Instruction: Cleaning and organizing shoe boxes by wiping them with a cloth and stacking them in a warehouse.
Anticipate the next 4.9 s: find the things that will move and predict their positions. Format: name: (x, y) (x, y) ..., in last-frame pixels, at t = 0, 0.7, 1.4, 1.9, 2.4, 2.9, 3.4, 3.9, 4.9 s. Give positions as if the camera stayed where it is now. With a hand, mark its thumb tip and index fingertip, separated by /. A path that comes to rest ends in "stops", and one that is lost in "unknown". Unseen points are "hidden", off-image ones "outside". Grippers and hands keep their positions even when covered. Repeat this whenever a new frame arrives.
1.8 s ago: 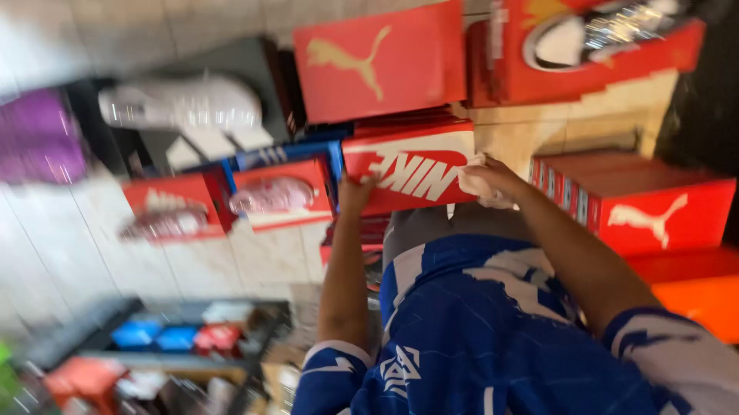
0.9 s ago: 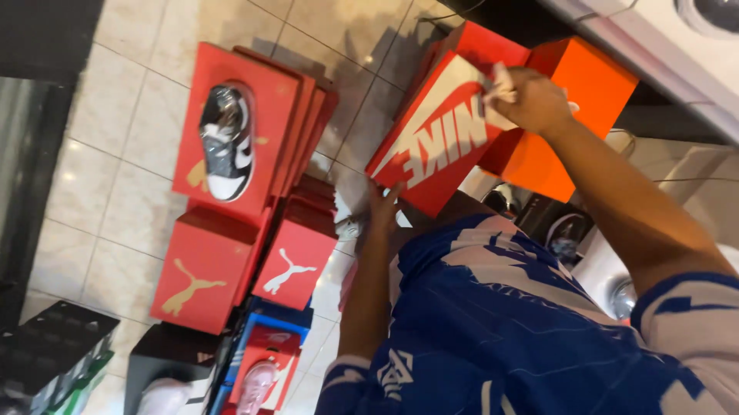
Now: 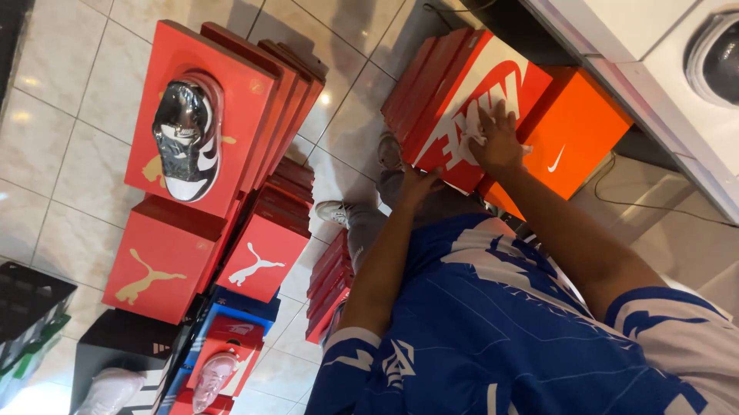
red and white Nike shoe box: (476, 113) (388, 166) stops
pale peach cloth: (491, 124) (399, 132) (117, 180) (147, 70) outside (131, 106) (9, 204) (214, 131) (310, 114)
black and white sneaker in plastic wrap: (188, 136) (188, 136) (145, 166) (28, 156) outside outside (13, 180) (165, 177) (267, 51)
left hand: (442, 165)/(409, 151) (237, 138)/(184, 136) (179, 198)/(162, 173) (78, 187)/(85, 147) (30, 194)/(79, 153) outside (49, 180)/(46, 127) (153, 172)/(171, 141) (287, 72)/(253, 31)
right hand: (470, 142)/(480, 108) (399, 138)/(404, 101) (126, 191)/(78, 177) (117, 65)/(123, 52) outside (111, 132)/(118, 90) (32, 231)/outside (162, 83)/(158, 82) (300, 103)/(303, 92)

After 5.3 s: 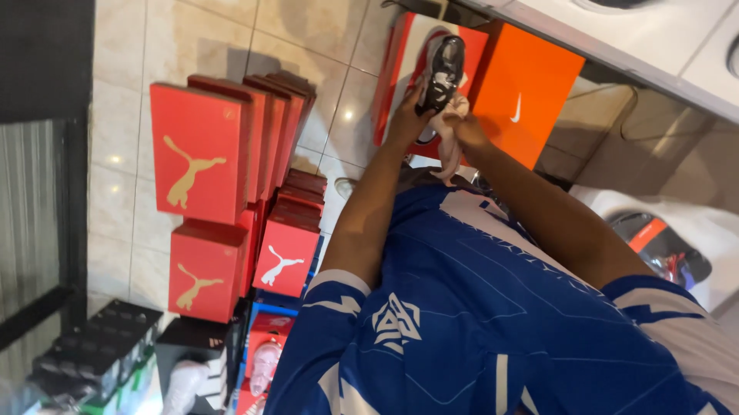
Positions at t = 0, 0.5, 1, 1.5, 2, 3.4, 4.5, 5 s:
pale peach cloth: (449, 136) (458, 190) (364, 253) (285, 309) (288, 312) (326, 257) (298, 309) (289, 320)
black and white sneaker in plastic wrap: (439, 83) (495, 217) stops
red Puma box with white logo: (285, 261) (285, 261) (285, 261) (283, 317) (277, 315) (298, 299) (280, 307) (291, 303)
left hand: (438, 110)/(424, 76) (409, 188)/(404, 173) (356, 293)/(354, 287) (297, 331)/(297, 345) (283, 340)/(284, 341) (293, 331)/(290, 336) (295, 339)/(292, 335) (301, 334)/(295, 332)
right hand: (444, 117)/(446, 112) (457, 168)/(456, 163) (352, 251)/(354, 232) (291, 317)/(274, 298) (290, 324)/(278, 316) (315, 253)/(326, 241) (308, 324)/(291, 317) (295, 340)/(280, 336)

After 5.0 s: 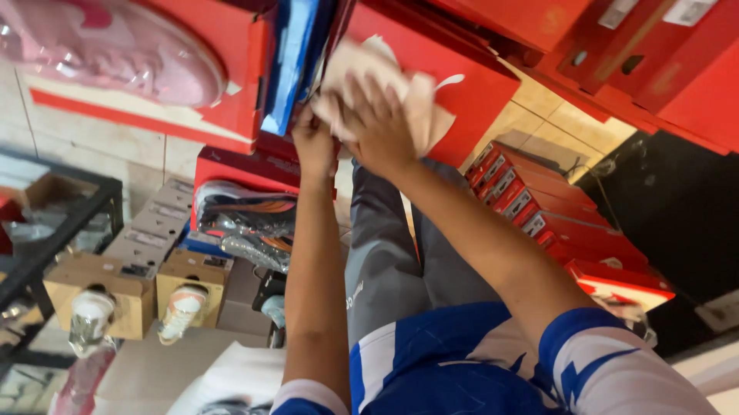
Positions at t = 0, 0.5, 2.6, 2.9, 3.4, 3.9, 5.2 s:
pale peach cloth: (381, 98) (510, 158) (399, 64) (437, 206) (473, 165) (533, 215) (588, 140)
red Puma box with white logo: (421, 92) (439, 85) (482, 44) (477, 70) (420, 91) (489, 149) (601, 115)
left hand: (325, 105)/(319, 89) (354, 110)/(337, 89) outside (347, 94)/(374, 81) (368, 94)/(336, 69) (465, 156)/(438, 110) (597, 112)/(595, 83)
right hand: (345, 125)/(334, 89) (529, 128)/(528, 118) (375, 70)/(387, 39) (447, 172)/(436, 179) (478, 126)/(488, 108) (531, 187)/(538, 167) (593, 141)/(603, 137)

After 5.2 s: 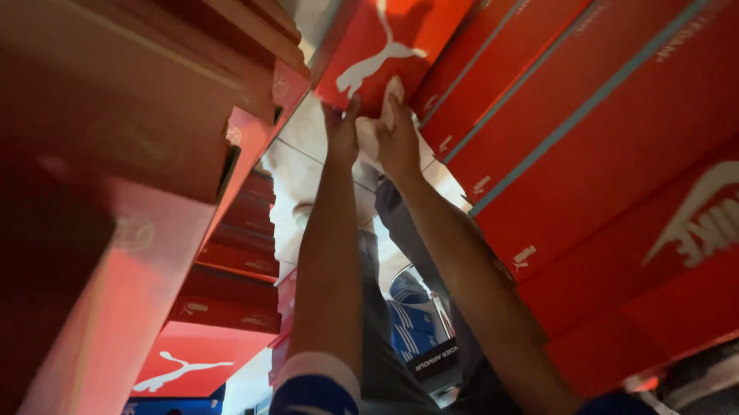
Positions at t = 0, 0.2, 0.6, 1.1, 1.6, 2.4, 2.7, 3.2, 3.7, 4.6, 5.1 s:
pale peach cloth: (372, 133) (378, 133) (378, 120) (377, 135) (366, 234) (421, 228) (414, 179) (425, 160) (426, 163) (274, 295) (313, 261)
red Puma box with white logo: (387, 48) (388, 37) (385, 33) outside outside outside (444, 134) (445, 127) (403, 155) stops
red Puma box with white logo: (194, 363) (194, 363) (194, 363) (194, 363) (194, 363) (194, 363) (194, 363) (194, 363) (194, 363) (251, 341) (262, 318)
left hand: (357, 91)/(329, 82) (359, 70)/(318, 70) (360, 59)/(338, 50) (365, 105)/(355, 91) (385, 232)/(390, 230) (418, 244)/(418, 233) (422, 196)/(414, 184) (433, 178)/(427, 165) (427, 185)/(419, 174) (295, 294)/(286, 297) (289, 301)/(281, 297)
right hand: (377, 123)/(388, 93) (380, 127)/(391, 98) (374, 118)/(391, 88) (379, 144)/(375, 128) (356, 278)/(353, 236) (466, 139)/(454, 128) (460, 131)/(448, 119) (465, 125)/(451, 117) (447, 160)/(433, 150) (284, 304)/(282, 295) (311, 263)/(304, 249)

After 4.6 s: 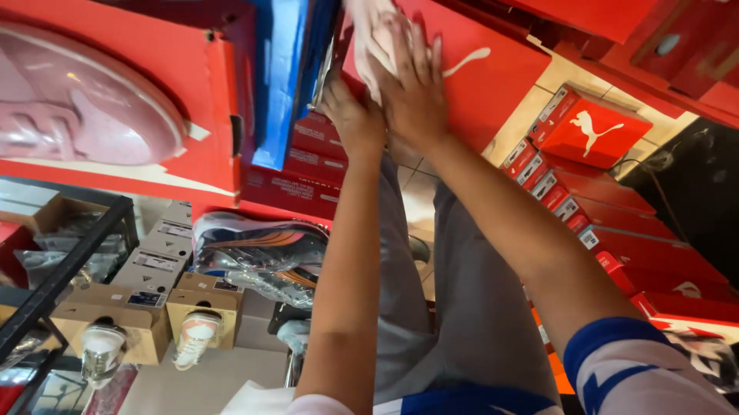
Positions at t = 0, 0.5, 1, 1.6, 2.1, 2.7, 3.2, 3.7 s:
pale peach cloth: (375, 40) (505, 104) (720, 340) outside hidden outside hidden outside
red Puma box with white logo: (450, 78) (428, 71) (571, 308) outside outside outside outside outside
left hand: (369, 85)/(339, 63) (367, 82)/(330, 51) outside/(506, 320) outside outside outside outside outside
right hand: (372, 80)/(380, 62) (504, 102)/(537, 79) (721, 341)/outside outside outside outside unknown

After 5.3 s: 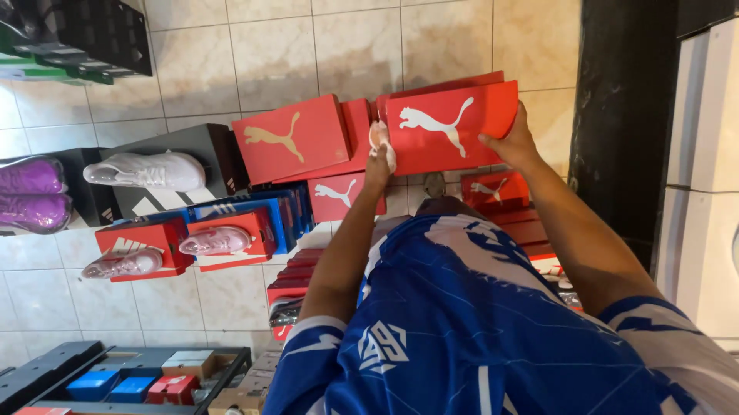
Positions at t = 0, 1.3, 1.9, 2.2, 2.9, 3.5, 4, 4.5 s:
pale peach cloth: (381, 144) (438, 63) (441, 53) (344, 75) (366, 217) (362, 193) (401, 198) (522, 242)
red Puma box with white logo: (450, 127) (399, 117) (397, 110) (397, 107) (404, 148) (440, 140) (451, 147) (577, 187)
left hand: (386, 141)/(381, 148) (435, 95)/(439, 74) (451, 75)/(459, 54) (356, 88)/(354, 70) (351, 206)/(358, 195) (370, 179)/(369, 175) (406, 168)/(403, 167) (530, 210)/(515, 201)
right hand: (472, 132)/(510, 95) (448, 90)/(454, 68) (447, 89)/(453, 69) (444, 90)/(449, 68) (451, 142)/(447, 98) (480, 141)/(497, 113) (492, 141)/(508, 129) (629, 170)/(631, 170)

